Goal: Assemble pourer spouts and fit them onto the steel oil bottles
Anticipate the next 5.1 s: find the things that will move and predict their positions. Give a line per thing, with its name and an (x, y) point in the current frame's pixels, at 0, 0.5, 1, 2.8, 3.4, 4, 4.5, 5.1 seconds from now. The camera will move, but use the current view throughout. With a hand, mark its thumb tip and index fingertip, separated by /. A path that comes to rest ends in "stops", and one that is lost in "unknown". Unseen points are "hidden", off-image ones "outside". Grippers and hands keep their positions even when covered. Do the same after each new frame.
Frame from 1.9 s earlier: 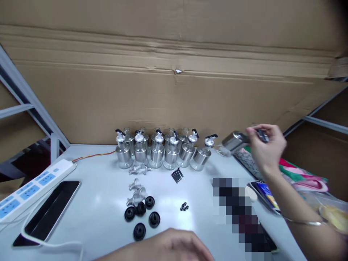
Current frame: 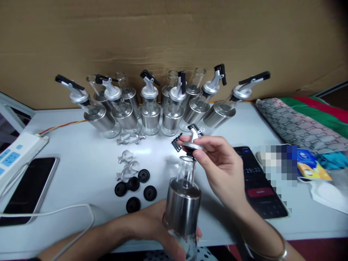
steel and glass oil bottle: (182, 209) (180, 208) (177, 210) (222, 131) (216, 112) (218, 114) stops
assembled pourer spout with black lever: (191, 142) (184, 146) (177, 149) (253, 109) (240, 84) (244, 86) stops
silver spout body: (132, 167) (132, 167) (132, 167) (132, 167) (132, 167) (132, 167) (130, 163) (163, 167)
left hand: outside/(197, 233) outside/(196, 228) outside/(195, 232) (196, 238)/(196, 218) (196, 240)/(196, 219) (191, 255)/(197, 236) (186, 226)/(192, 218) (165, 181)/(175, 190)
right hand: (192, 149)/(195, 144) (183, 164)/(184, 148) (173, 176)/(177, 154) (221, 112)/(241, 93) (213, 93)/(219, 86) (137, 171)/(133, 161) (135, 166)/(127, 159) (156, 183)/(166, 172)

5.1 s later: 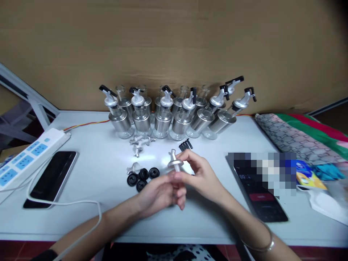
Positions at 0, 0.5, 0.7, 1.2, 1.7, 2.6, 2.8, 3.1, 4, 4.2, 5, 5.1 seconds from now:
silver spout body: (175, 163) (176, 169) (175, 167) (179, 170) (178, 170) (178, 170) (178, 171) (178, 171) (180, 176) (184, 167) (182, 157) (183, 156)
small black spout tip: hidden hidden hidden (189, 179) (187, 165) (189, 161) (189, 162) (189, 162) (192, 171) (199, 165) (192, 154) (193, 153)
round black ribbed stopper: (154, 173) (154, 173) (154, 173) (154, 173) (154, 173) (154, 173) (154, 173) (154, 173) (154, 173) (156, 172) (167, 164) (170, 165)
left hand: (177, 174)/(185, 184) (180, 176)/(176, 182) (181, 174)/(177, 184) (182, 180)/(178, 186) (180, 179)/(178, 185) (180, 174)/(176, 189) (180, 176)/(176, 191) (180, 175)/(176, 190) (180, 174)/(179, 195) (173, 170)/(177, 180) (164, 168)/(166, 166) (167, 170)/(168, 169)
right hand: (170, 175)/(177, 168) (174, 178)/(175, 169) (183, 165)/(181, 163) (189, 186)/(185, 182) (189, 169)/(187, 168) (190, 161)/(189, 161) (190, 162)/(189, 162) (190, 157)/(178, 160) (198, 169)/(183, 173) (204, 162)/(188, 166) (193, 150)/(182, 151) (193, 149)/(183, 151)

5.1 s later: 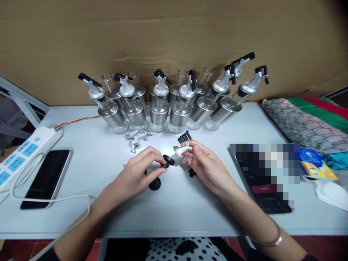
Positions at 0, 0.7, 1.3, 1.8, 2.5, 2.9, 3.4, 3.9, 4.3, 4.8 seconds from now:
silver spout body: (181, 152) (178, 160) (177, 163) (178, 170) (177, 161) (170, 159) (168, 159) (172, 161) (176, 164) (176, 164)
small black spout tip: (191, 148) hidden hidden hidden hidden (166, 149) (164, 148) (167, 151) (173, 153) (173, 154)
round black ribbed stopper: (168, 161) (172, 167) (171, 168) (174, 176) (173, 167) (170, 168) (169, 169) (170, 171) (174, 176) (174, 176)
black spout lever: hidden hidden hidden hidden (183, 144) (184, 145) (183, 153) (184, 148) (179, 148) (179, 150)
left hand: (164, 167)/(165, 166) (168, 173)/(178, 153) (167, 172)/(177, 160) (172, 180)/(178, 169) (171, 173)/(176, 157) (169, 171)/(174, 161) (168, 171)/(174, 162) (169, 171)/(177, 162) (175, 177)/(178, 167) (176, 178)/(178, 168)
right hand: (191, 144)/(181, 146) (190, 149)/(182, 155) (186, 153)/(184, 161) (186, 157)/(183, 165) (181, 155)/(173, 150) (185, 151)/(179, 147) (186, 154)/(185, 155) (187, 151)/(186, 152) (184, 154)/(182, 150) (185, 155)/(183, 155)

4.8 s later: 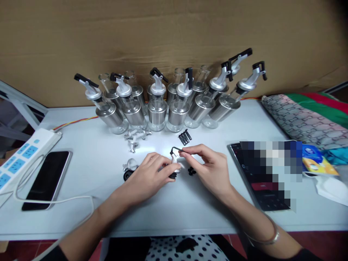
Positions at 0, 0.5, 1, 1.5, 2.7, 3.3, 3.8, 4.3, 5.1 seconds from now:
silver spout body: (175, 163) (173, 161) (174, 162) (176, 166) (177, 169) (178, 171) (183, 175) (180, 174) (190, 197)
small black spout tip: (172, 153) (169, 150) (170, 150) (172, 153) (174, 155) (174, 156) (181, 161) (177, 158) hidden
round black ribbed stopper: (173, 175) (172, 172) (172, 174) (173, 178) (175, 181) (176, 183) (180, 186) (176, 187) (186, 210)
black spout lever: (177, 149) (174, 150) (175, 152) (177, 154) (179, 153) (180, 158) (186, 164) (182, 161) (193, 191)
left hand: (175, 177)/(177, 167) (170, 172)/(176, 162) (172, 176)/(178, 165) (173, 180)/(178, 168) (176, 183)/(180, 171) (175, 184)/(181, 172) (175, 183)/(185, 176) (177, 187)/(182, 175) (181, 197)/(196, 196)
right hand: (183, 154)/(182, 154) (180, 158)/(177, 157) (180, 159)/(179, 159) (182, 155)/(179, 158) (181, 161)/(176, 170) (183, 160)/(174, 168) (181, 158)/(180, 172) (187, 165)/(173, 173) (185, 178)/(190, 196)

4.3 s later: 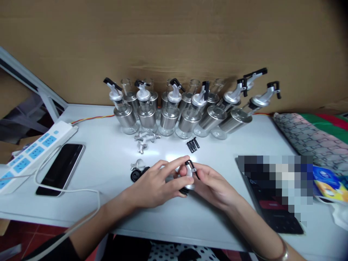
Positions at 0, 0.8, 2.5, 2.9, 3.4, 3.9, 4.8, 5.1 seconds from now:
silver spout body: (189, 178) (198, 200) (327, 88) (196, 117) (198, 111) (199, 115) (171, 109) (168, 114)
round black ribbed stopper: (184, 191) (193, 211) hidden hidden (193, 121) (194, 127) (167, 120) (166, 125)
black spout lever: (192, 166) (202, 191) outside (207, 111) (204, 104) (202, 96) (174, 93) (172, 100)
steel and glass oil bottle: (212, 101) (212, 101) (211, 151) (172, 163) (175, 174) (173, 175) (164, 167) (164, 168)
left hand: (185, 192)/(190, 180) (188, 201)/(204, 201) (155, 155)/(169, 146) (182, 195)/(178, 164) (178, 209)/(181, 178) (178, 208)/(180, 180) (177, 189)/(169, 169) (176, 189)/(169, 169)
right hand: (198, 170)/(183, 176) (197, 182)/(199, 200) (244, 90)/(312, 85) (170, 118)/(196, 118) (208, 85)/(205, 94) (209, 83)/(210, 98) (155, 132)/(174, 114) (156, 131)/(173, 119)

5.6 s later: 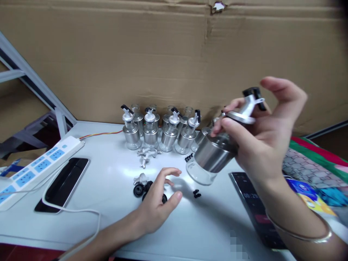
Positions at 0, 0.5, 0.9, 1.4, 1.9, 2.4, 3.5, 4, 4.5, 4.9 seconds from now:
silver spout body: (244, 111) (222, 117) (215, 120) (218, 121) stops
round black ribbed stopper: (237, 123) (226, 125) (220, 127) (214, 128) stops
black spout lever: (254, 95) (228, 108) (219, 112) (222, 115) stops
steel and glass oil bottle: (213, 154) (207, 143) (204, 139) stops
steel oil bottle with pourer: (203, 133) (200, 130) (198, 127) stops
silver spout body: (141, 179) (141, 179) (141, 179) (141, 179) (141, 179) (129, 181) (181, 176) (181, 177) (176, 173) (176, 173)
small black spout tip: hidden hidden hidden hidden hidden hidden (196, 188) (196, 188) (194, 184) (188, 174)
left hand: (179, 192)/(178, 173) (184, 211)/(193, 210) (183, 214)/(185, 215) (179, 201)/(179, 205) (184, 207)/(184, 206) (186, 219)/(182, 219) (177, 183)/(182, 174) (179, 187)/(182, 178) (177, 181)/(178, 173) (178, 182)/(177, 173)

